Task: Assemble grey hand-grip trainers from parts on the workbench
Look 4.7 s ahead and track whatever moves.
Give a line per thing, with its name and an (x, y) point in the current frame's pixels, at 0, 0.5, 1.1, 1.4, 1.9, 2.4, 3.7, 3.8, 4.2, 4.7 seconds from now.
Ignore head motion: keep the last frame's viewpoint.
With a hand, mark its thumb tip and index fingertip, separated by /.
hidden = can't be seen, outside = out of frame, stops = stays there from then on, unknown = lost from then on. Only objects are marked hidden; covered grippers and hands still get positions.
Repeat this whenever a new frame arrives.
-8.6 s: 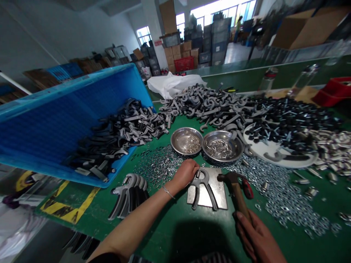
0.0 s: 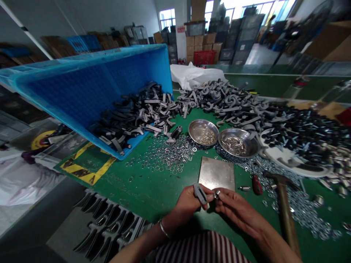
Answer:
grey and black grip handle with slotted head: (200, 194) (205, 182) (206, 206) (179, 181) (198, 171) (208, 178) (212, 176) (210, 176) (212, 181) (211, 180)
silver coil spring: (217, 195) (223, 185) (208, 192) (176, 171) (193, 164) (204, 169) (205, 165) (204, 166) (207, 170) (209, 171)
adjustment bolt with black knob: hidden hidden hidden hidden hidden hidden (233, 179) (229, 180) (224, 186) (221, 188)
left hand: (214, 197)/(213, 195) (205, 189)/(206, 174) (213, 212)/(216, 196) (180, 174)/(182, 179) (199, 165)/(202, 168) (209, 173)/(211, 175) (212, 167)/(216, 172) (210, 169)/(213, 173) (214, 174)/(216, 178) (216, 178)/(213, 181)
right hand: (219, 194)/(213, 194) (226, 186)/(225, 183) (209, 184)/(206, 187) (194, 152)/(192, 153) (211, 172)/(206, 171) (214, 187)/(212, 181) (237, 182)/(236, 177) (235, 183)/(233, 177) (228, 191)/(226, 188) (224, 192)/(223, 195)

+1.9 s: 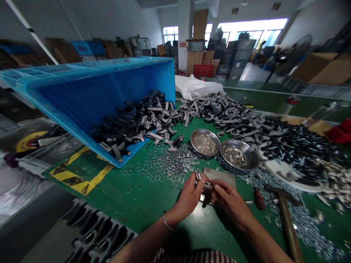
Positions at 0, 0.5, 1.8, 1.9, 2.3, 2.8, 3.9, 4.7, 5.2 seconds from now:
grey and black grip handle with slotted head: (203, 184) (214, 192) (218, 191) (216, 190) (219, 195) (218, 195) (210, 207) (218, 198) (222, 209)
silver coil spring: (198, 177) (210, 182) (210, 177) (209, 178) (213, 183) (215, 185) (208, 198) (213, 190) (218, 205)
adjustment bolt with black knob: hidden hidden (239, 194) (235, 195) (229, 201) (227, 203) (216, 212) (224, 203) (225, 213)
left hand: (205, 178)/(207, 181) (215, 187)/(216, 189) (218, 180)/(221, 185) (216, 183)/(218, 186) (221, 188)/(222, 192) (223, 193)/(220, 195) (214, 202)/(212, 205) (217, 192)/(219, 193) (226, 204)/(226, 206)
right hand: (216, 185)/(210, 183) (220, 202)/(217, 195) (245, 198)/(243, 193) (242, 199)/(240, 193) (235, 208)/(232, 203) (232, 208)/(231, 212) (220, 207)/(213, 235) (224, 209)/(226, 212) (229, 204)/(222, 225)

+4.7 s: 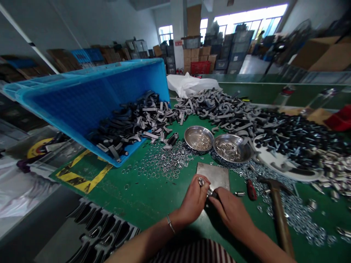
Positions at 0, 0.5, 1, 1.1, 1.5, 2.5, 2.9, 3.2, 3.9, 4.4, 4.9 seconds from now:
wooden-handled claw hammer: (279, 210) (279, 210) (279, 210) (279, 210) (279, 210) (279, 210) (279, 210) (278, 208) (264, 215) (259, 193) (248, 180)
grey and black grip handle with slotted head: (205, 188) (209, 199) (208, 189) (210, 188) (217, 189) (216, 182) (211, 181) (210, 177) (210, 177) (210, 181) (210, 181)
silver coil spring: (201, 182) (206, 196) (205, 183) (208, 181) (216, 183) (215, 174) (217, 176) stops
adjustment bolt with black knob: (212, 194) (213, 203) (211, 196) (213, 194) (219, 196) (219, 189) (211, 187) stops
left hand: (203, 183)/(207, 184) (212, 194)/(213, 196) (210, 184)/(210, 186) (211, 184)/(212, 186) (219, 184)/(218, 186) (219, 178)/(218, 179) (224, 173)/(221, 168) (225, 151)/(226, 152) (215, 166)/(213, 167) (215, 174)/(210, 173) (216, 175)/(212, 174)
right hand: (209, 198)/(214, 202) (216, 194)/(209, 214) (218, 190)/(212, 209) (217, 192)/(212, 208) (223, 189)/(214, 207) (218, 191)/(219, 197) (251, 202)/(244, 197) (282, 211)/(279, 207) (276, 231)/(269, 216) (261, 209)/(257, 195) (252, 198)/(245, 179)

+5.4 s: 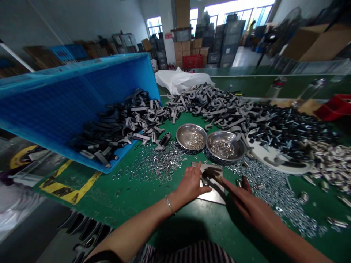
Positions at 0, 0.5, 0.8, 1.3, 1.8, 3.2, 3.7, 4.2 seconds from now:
wooden-handled claw hammer: (229, 187) (241, 194) stops
grey and black grip handle with slotted head: (202, 182) (203, 184) (205, 182) (203, 181) (202, 179) hidden hidden (211, 200)
grey hooked grip handle: hidden hidden hidden hidden hidden (176, 109) (182, 118) (175, 120)
silver coil spring: (210, 179) (208, 181) (211, 177) (207, 175) (204, 168) hidden hidden (215, 184)
left hand: (211, 190)/(203, 162) (202, 184)/(201, 184) (203, 185)/(202, 183) (201, 187)/(201, 184) (197, 188)/(198, 180) (183, 112)/(177, 102) (181, 122)/(179, 115) (176, 131)/(175, 122)
right hand: (236, 199)/(225, 180) (216, 194)/(219, 190) (213, 195)/(219, 195) (211, 195)/(213, 190) (214, 182)/(213, 204) unknown

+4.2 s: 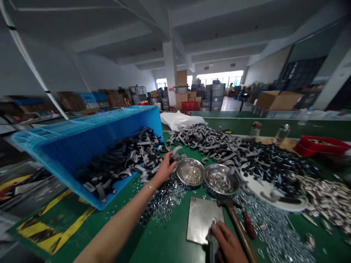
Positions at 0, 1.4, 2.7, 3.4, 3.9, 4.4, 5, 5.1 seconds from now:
wooden-handled claw hammer: (239, 227) (239, 227) (239, 227) (239, 227) (246, 249) (240, 224) (274, 247) (291, 249)
grey and black grip handle with slotted head: (212, 245) outside (204, 232) (204, 232) (203, 231) (208, 229) (204, 223) (200, 225)
grey hooked grip handle: (175, 154) (193, 253) (198, 217) (199, 215) (203, 214) (204, 212) (208, 214) (211, 226)
silver coil spring: (214, 222) (208, 258) (210, 216) (210, 216) (210, 216) (209, 217) (213, 215) (211, 215)
left hand: (176, 164)/(175, 157) outside/(194, 259) unknown
right hand: (216, 224)/(213, 231) outside (220, 178)/(219, 178) (212, 205)/(215, 211) (227, 219)/(232, 217) (236, 224)/(233, 216) (263, 217)/(262, 231) (274, 219)/(274, 229)

